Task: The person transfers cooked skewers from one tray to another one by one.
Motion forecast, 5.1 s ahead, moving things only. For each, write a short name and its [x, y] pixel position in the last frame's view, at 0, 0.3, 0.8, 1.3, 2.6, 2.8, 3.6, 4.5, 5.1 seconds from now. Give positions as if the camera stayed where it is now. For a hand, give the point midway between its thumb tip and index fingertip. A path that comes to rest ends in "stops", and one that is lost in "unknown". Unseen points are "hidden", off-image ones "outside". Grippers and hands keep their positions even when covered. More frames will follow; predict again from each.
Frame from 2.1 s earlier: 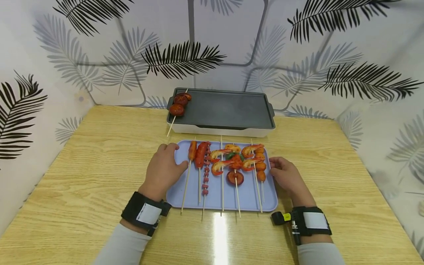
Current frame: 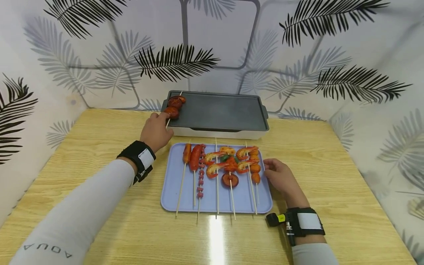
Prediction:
skewer with brown mushrooms: [174, 108] [174, 108] [173, 108] [173, 108] [173, 105] [174, 107] [173, 127] [176, 158] [174, 164]
left hand: [173, 124] [172, 127] [168, 130] [166, 130] [168, 132] [168, 133] [174, 154] [177, 181] [175, 187]

